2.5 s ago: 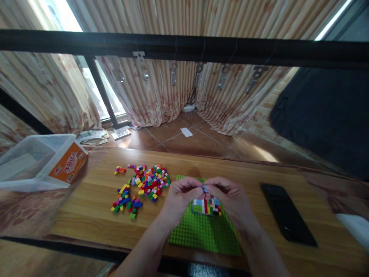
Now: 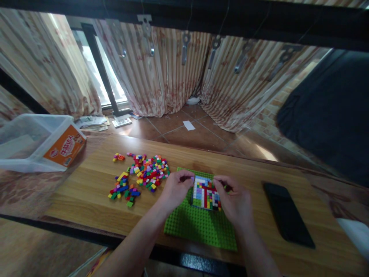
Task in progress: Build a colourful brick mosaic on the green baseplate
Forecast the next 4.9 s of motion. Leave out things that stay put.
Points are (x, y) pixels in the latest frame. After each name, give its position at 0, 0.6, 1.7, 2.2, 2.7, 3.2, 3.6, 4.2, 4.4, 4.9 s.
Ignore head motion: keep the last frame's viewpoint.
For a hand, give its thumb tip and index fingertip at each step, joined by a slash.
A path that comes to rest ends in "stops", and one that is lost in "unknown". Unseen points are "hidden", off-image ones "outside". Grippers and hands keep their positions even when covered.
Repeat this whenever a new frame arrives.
small blue-violet brick: (213, 180) (206, 179) hidden hidden hidden hidden hidden hidden hidden hidden
small lavender brick: (191, 178) (192, 179) (202, 181) (223, 178) (213, 182) (211, 184) (210, 183) hidden hidden hidden
small white brick: hidden hidden hidden hidden hidden hidden hidden (191, 177) (196, 179) (198, 181)
left hand: (194, 181)/(197, 179) (194, 181)/(197, 179) (205, 185)/(203, 173) (197, 179)/(196, 175) (191, 181)/(195, 179) (192, 182)/(197, 179) (193, 183)/(198, 180) (194, 177)/(193, 174) (198, 178)/(195, 174) (201, 180)/(199, 177)
right hand: (215, 181)/(212, 180) (207, 178)/(204, 180) (204, 182)/(202, 179) (223, 179)/(222, 173) (214, 183)/(211, 182) (210, 183)/(210, 182) (209, 183)/(211, 182) (212, 180)/(211, 176) (202, 182)/(198, 177) (200, 185)/(194, 183)

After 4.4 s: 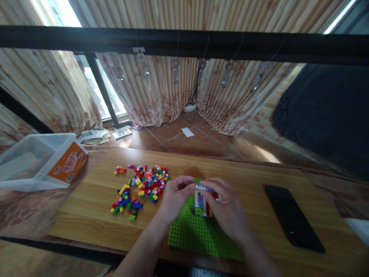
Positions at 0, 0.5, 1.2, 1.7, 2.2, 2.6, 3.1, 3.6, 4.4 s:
small white brick: (197, 187) (199, 190) (214, 184) (212, 187) (211, 185) (211, 186) hidden hidden hidden
left hand: (199, 186)/(196, 182) (201, 188)/(199, 185) (192, 187)/(195, 184) (192, 188)/(195, 184) (197, 189)/(200, 187) (197, 192)/(199, 185) (199, 195)/(200, 187) (140, 181)/(147, 176) (142, 183)/(148, 178)
right hand: (203, 190)/(199, 185) (201, 193)/(195, 191) (215, 185)/(212, 183) (212, 188)/(209, 186) (210, 185)/(209, 186) (210, 185)/(208, 188) (210, 188)/(209, 186) (206, 188)/(205, 185) (212, 183)/(211, 179)

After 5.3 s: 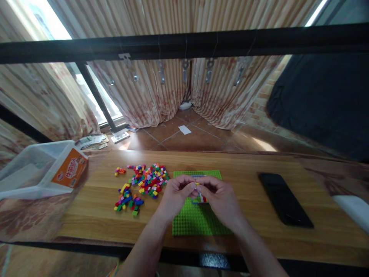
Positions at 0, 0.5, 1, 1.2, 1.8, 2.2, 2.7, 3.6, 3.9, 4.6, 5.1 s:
small yellow brick: (197, 183) (215, 174) (215, 177) (213, 175) (206, 176) (208, 176) (207, 176) (205, 177) (208, 177) hidden hidden
small pale pink brick: hidden hidden hidden hidden hidden hidden hidden (191, 181) (192, 181) (194, 184) (223, 172)
left hand: (199, 184)/(197, 185) (196, 182)/(194, 183) (191, 179)/(188, 179) (191, 179)/(188, 179) (190, 178)/(187, 179) (189, 178)/(187, 180) (189, 178)/(187, 179) (195, 181)/(195, 182) (195, 181)/(194, 181) (194, 183)/(195, 185) (193, 181)/(191, 181)
right hand: (196, 185)/(193, 184) (215, 176)/(211, 169) (217, 178)/(214, 176) (214, 177)/(212, 175) (210, 179)/(205, 177) (214, 177)/(209, 174) (209, 174)/(204, 176) (207, 175)/(203, 177) (213, 172)/(206, 173) (195, 186)/(190, 183) (220, 172)/(221, 169)

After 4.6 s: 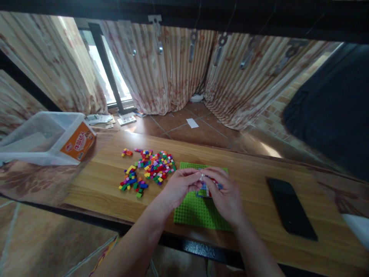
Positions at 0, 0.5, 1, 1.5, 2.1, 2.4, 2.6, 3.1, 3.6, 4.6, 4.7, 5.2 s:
small pale pink brick: (203, 176) (234, 169) (224, 171) (218, 172) (218, 172) (218, 171) (218, 171) (217, 171) (221, 166) (231, 170) (227, 170) (220, 171)
small white brick: (200, 179) (199, 175) (199, 173) (198, 174) (199, 174) (199, 176) (199, 177) (200, 176) (199, 174) (172, 160) (167, 159) hidden
left hand: (205, 175)/(204, 178) (203, 173)/(200, 173) (203, 173)/(199, 172) (204, 174)/(200, 173) (202, 174)/(199, 173) (203, 176)/(201, 175) (203, 176)/(201, 175) (204, 177)/(201, 176) (202, 176)/(201, 173) (172, 163)/(175, 162) (167, 162)/(168, 161) (160, 168)/(162, 164)
right hand: (204, 178)/(199, 175) (231, 169)/(232, 167) (226, 171)/(221, 170) (221, 173)/(216, 157) (221, 171)/(219, 159) (221, 171)/(221, 159) (221, 170)/(222, 159) (220, 170)/(222, 159) (223, 169)/(219, 163) (230, 170)/(228, 169) (227, 171)/(225, 170) (220, 173)/(219, 171)

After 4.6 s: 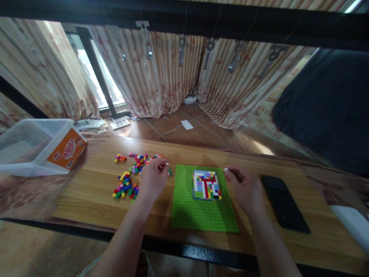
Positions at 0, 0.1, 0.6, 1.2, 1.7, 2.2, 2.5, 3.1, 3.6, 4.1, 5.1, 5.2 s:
small pale pink brick: (226, 170) (222, 171) (216, 172) (215, 172) (213, 172) (213, 172) hidden hidden hidden hidden hidden hidden
small purple brick: hidden hidden hidden hidden hidden (166, 164) (176, 166) (200, 177) (218, 172) (213, 176) stops
left hand: (168, 166)/(170, 165) (162, 166)/(164, 164) (155, 173)/(158, 168) (156, 173)/(159, 171) (157, 172)/(159, 170) (165, 168)/(167, 169) (178, 171)/(179, 169) (202, 182)/(199, 180) (190, 174)/(190, 176) stops
right hand: (225, 171)/(224, 169) (222, 171)/(221, 171) (216, 174)/(215, 172) (215, 174)/(214, 172) (212, 173)/(211, 173) (214, 173)/(213, 170) (217, 170)/(214, 167) (200, 179)/(198, 180) (220, 173)/(217, 173) (216, 177)/(212, 177) (217, 174)/(217, 174) (221, 171)/(221, 172)

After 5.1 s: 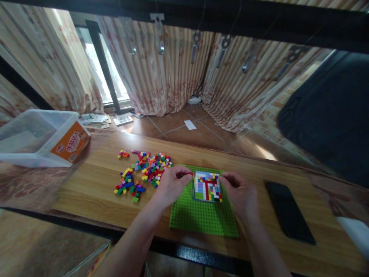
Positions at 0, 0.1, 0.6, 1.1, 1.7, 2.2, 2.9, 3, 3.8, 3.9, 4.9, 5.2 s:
small red brick: (192, 174) (192, 174) (191, 173) (194, 176) (204, 178) (205, 180) (229, 175) (230, 176) (222, 176) (222, 176) (217, 176) hidden
small red brick: hidden hidden hidden (191, 176) (201, 178) (203, 180) (198, 176) (197, 175) (195, 175) (195, 175) (196, 178) (197, 178)
left hand: (192, 177)/(193, 178) (191, 177)/(193, 177) (191, 177)/(192, 177) (193, 180)/(197, 179) (203, 181)/(202, 169) (207, 184)/(206, 184) (201, 179)/(200, 181) (198, 178)/(198, 180) (195, 178)/(197, 180) (195, 178)/(197, 181) (197, 181)/(199, 182) (198, 180)/(199, 180)
right hand: (221, 176)/(221, 176) (225, 174)/(225, 175) (217, 173)/(215, 174) (217, 173)/(213, 175) (206, 179)/(202, 177) (207, 180)/(202, 179) (230, 176)/(226, 177) (232, 177)/(229, 178) (223, 174)/(219, 175) (224, 173)/(220, 175) (219, 172)/(214, 175) (216, 175)/(212, 174)

